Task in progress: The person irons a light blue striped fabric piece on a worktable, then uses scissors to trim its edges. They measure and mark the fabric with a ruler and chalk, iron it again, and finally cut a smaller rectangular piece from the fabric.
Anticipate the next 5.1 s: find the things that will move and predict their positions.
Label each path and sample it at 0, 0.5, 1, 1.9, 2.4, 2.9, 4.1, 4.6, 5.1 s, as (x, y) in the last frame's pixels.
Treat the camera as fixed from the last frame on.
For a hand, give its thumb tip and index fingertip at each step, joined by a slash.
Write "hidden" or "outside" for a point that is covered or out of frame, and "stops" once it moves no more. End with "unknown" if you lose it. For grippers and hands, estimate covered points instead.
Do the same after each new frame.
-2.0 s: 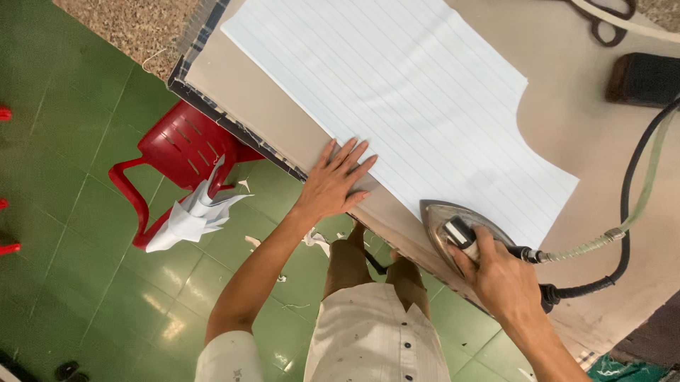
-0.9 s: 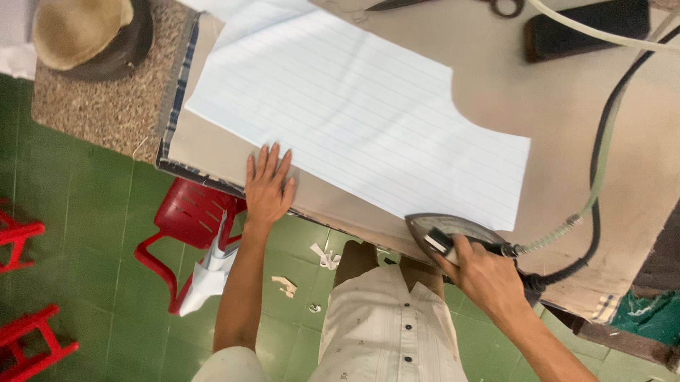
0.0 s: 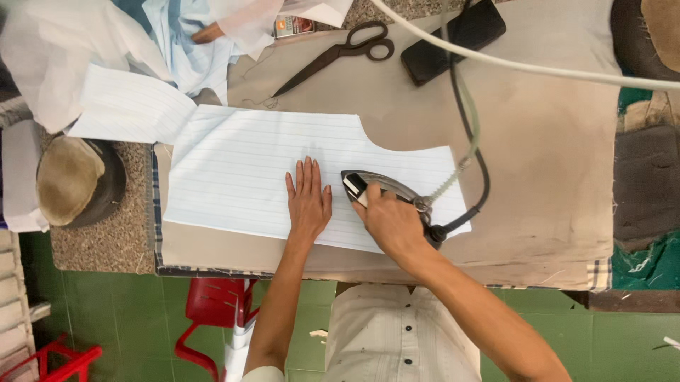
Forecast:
steam iron: (382, 197) (427, 198) (546, 174) (564, 149) (570, 148) (568, 151) (574, 111) stops
large dark tailor scissors: (340, 51) (340, 51) (340, 51) (340, 51) (340, 51) (337, 55) (479, 292) (469, 303) (525, 302)
left hand: (330, 186)/(318, 162) (337, 185)/(323, 158) (344, 186)/(326, 159) (420, 176)/(408, 162) (406, 189)/(400, 173) (326, 81)/(313, 65) (458, 289)/(429, 292) (464, 301)/(444, 285) (462, 258)/(458, 244)
right hand: (358, 205)/(379, 201) (416, 187)/(441, 193) (551, 149)/(582, 154) (568, 119)/(607, 109) (435, 193)/(439, 184) (563, 130)/(603, 117) (523, 335)/(505, 314) (541, 329)/(512, 326) (538, 355)/(529, 328)

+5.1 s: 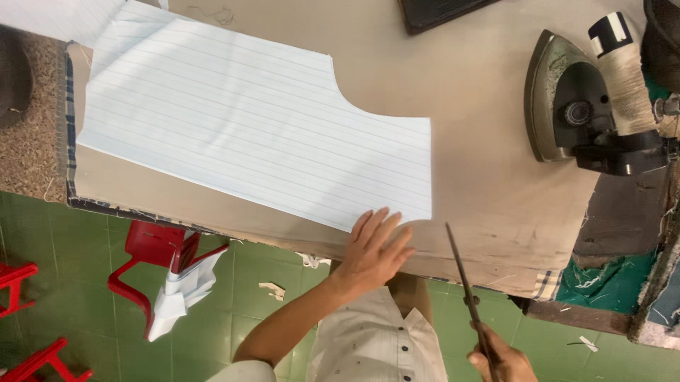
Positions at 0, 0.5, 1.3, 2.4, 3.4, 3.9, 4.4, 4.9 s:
large dark tailor scissors: (471, 300) (443, 282) (432, 265) (434, 228) (432, 194) (452, 196) (457, 136) (429, 55)
left hand: (416, 247)/(416, 232) (415, 210)/(419, 205) (418, 215)/(422, 215) (419, 218)/(421, 217) (417, 222)/(422, 216) (424, 222)/(422, 209) (282, 107)/(277, 86) (260, 89)/(253, 40)
right hand: (469, 353)/(468, 324) (455, 323)/(429, 315) (428, 307)/(422, 302) (431, 269)/(424, 265) (426, 231)/(425, 246) (447, 240)/(445, 239) (460, 183)/(481, 151) (457, 96)/(454, 91)

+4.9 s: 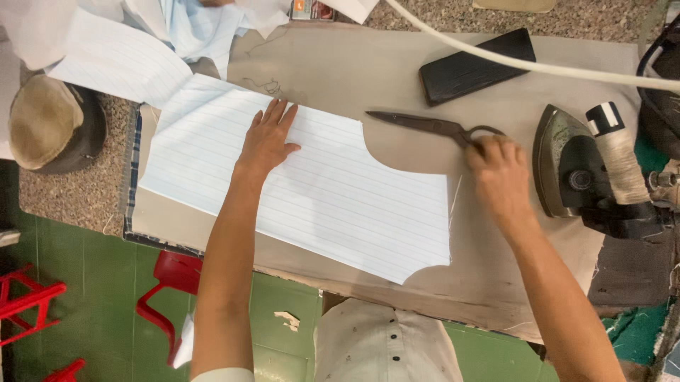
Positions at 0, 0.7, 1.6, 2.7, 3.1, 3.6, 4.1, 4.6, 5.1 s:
light blue striped shirt panel: (295, 178) (267, 170) (285, 198) (276, 198) stops
large dark tailor scissors: (446, 128) (442, 136) (442, 136) (439, 172) (474, 258) (462, 309) (439, 287) (437, 287) (428, 279)
left hand: (298, 146)/(295, 108) (157, 107)/(159, 105) (163, 217)/(170, 212) (359, 226)/(358, 221) (383, 225)/(380, 222) (390, 242)/(375, 213) stops
right hand: (472, 160)/(468, 156) (404, 178)/(405, 176) (338, 274)/(339, 267) (462, 208)/(473, 173) (500, 302)/(489, 278) (496, 343)/(483, 337) (473, 325)/(469, 325) (466, 327)/(469, 328) (455, 318)/(457, 316)

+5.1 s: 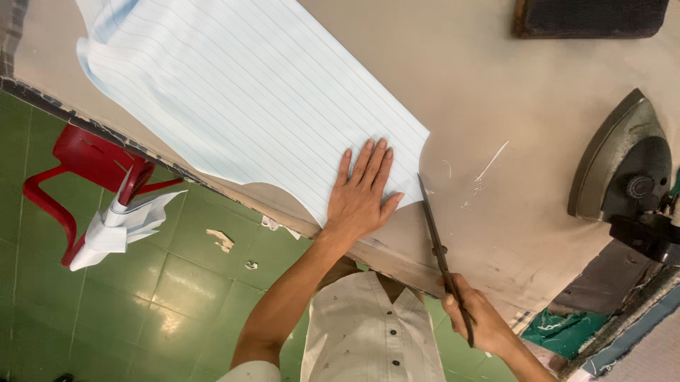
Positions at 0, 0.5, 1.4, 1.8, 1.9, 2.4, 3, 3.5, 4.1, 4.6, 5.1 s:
light blue striped shirt panel: (255, 95) (255, 95) (255, 95) (255, 95) (255, 95) (255, 95) (255, 95) (255, 95) (255, 95) (282, 105) (281, 108)
large dark tailor scissors: (439, 250) (427, 252) (410, 241) (398, 239) (396, 237) (483, 237) (483, 140) (502, 40) (497, 46) stops
left hand: (403, 193)/(391, 149) (402, 191)/(390, 149) (397, 190)/(388, 150) (396, 191)/(385, 149) (395, 191)/(384, 149) (394, 188)/(384, 146) (392, 186)/(384, 147) (365, 192)/(366, 164) (238, 194)/(241, 174) (232, 179)/(230, 173) (231, 160)/(226, 166)
right hand: (446, 295)/(437, 289) (424, 295)/(421, 294) (398, 282)/(397, 286) (382, 277)/(374, 281) (382, 279)/(370, 276) (448, 272)/(449, 247) (452, 190)/(476, 176) (501, 109)/(507, 80) (328, 248)/(341, 242) (332, 256)/(337, 251) (314, 230)/(334, 220)

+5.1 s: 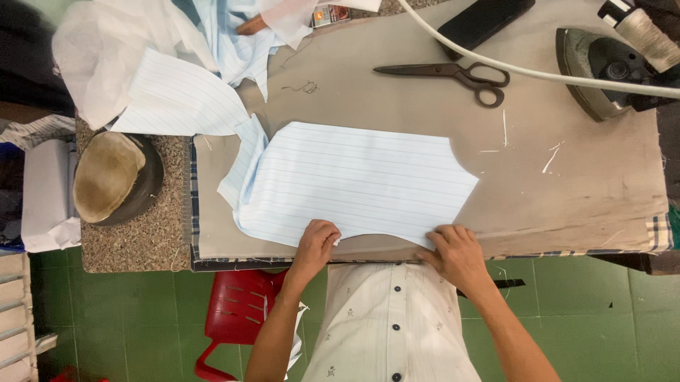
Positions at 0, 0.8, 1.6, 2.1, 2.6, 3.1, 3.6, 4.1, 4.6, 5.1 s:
light blue striped shirt panel: (351, 186) (350, 185) (502, 266) (359, 200) (359, 186) (404, 203) (403, 197) (398, 188) (394, 190) (388, 195)
left hand: (339, 234)/(337, 241) (329, 215)/(330, 219) (389, 334)/(370, 345) (307, 259)/(311, 261) (342, 214)/(324, 193) (342, 250)/(320, 229) (360, 182)/(342, 157) (345, 182)/(328, 156) (329, 269)/(313, 244) (368, 174)/(353, 151)
right hand: (420, 253)/(429, 236) (434, 227)/(432, 224) outside (395, 182)/(405, 152) (449, 231)/(455, 234) (530, 228)/(544, 223) (444, 180)/(457, 157) (440, 171)/(455, 145) (465, 239)/(480, 209) (459, 72)/(458, 55)

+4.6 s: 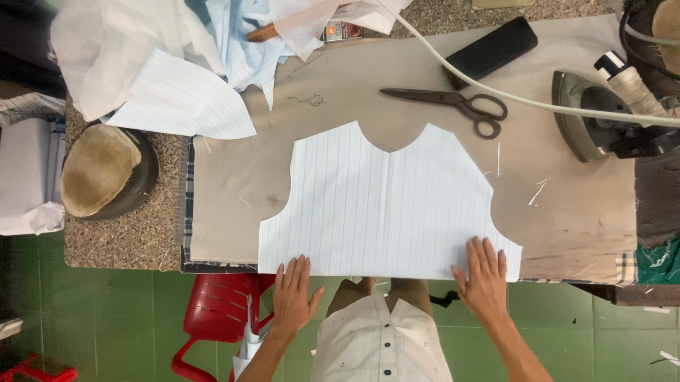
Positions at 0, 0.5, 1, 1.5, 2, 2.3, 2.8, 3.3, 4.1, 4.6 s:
blue tailor's chalk: outside outside outside (494, 19) (495, 203) (487, 236) (493, 189) (449, 121) (476, 189) (391, 254)
brown wooden ruler: (292, 23) (292, 23) (292, 23) (292, 23) outside outside outside (341, 82) (214, 289) (237, 241)
sheer white interfacing sheet: (324, 18) (324, 18) (324, 18) outside outside outside stops
left hand: (322, 285)/(308, 260) (367, 196)/(354, 173) (345, 156)/(334, 140) (288, 15)/(272, 22) outside (289, 48)/(284, 20) (290, 47)/(289, 49) (309, 179)/(282, 166) (246, 316)/(245, 313) (259, 289)/(230, 264)
right hand: (454, 266)/(469, 239) (461, 109)/(462, 94) (481, 5)/outside (491, 40)/(500, 18) (495, 216)/(502, 204) (486, 246)/(494, 235) (494, 197)/(492, 184) (443, 128)/(443, 119) (473, 188)/(472, 185) (391, 254)/(389, 251)

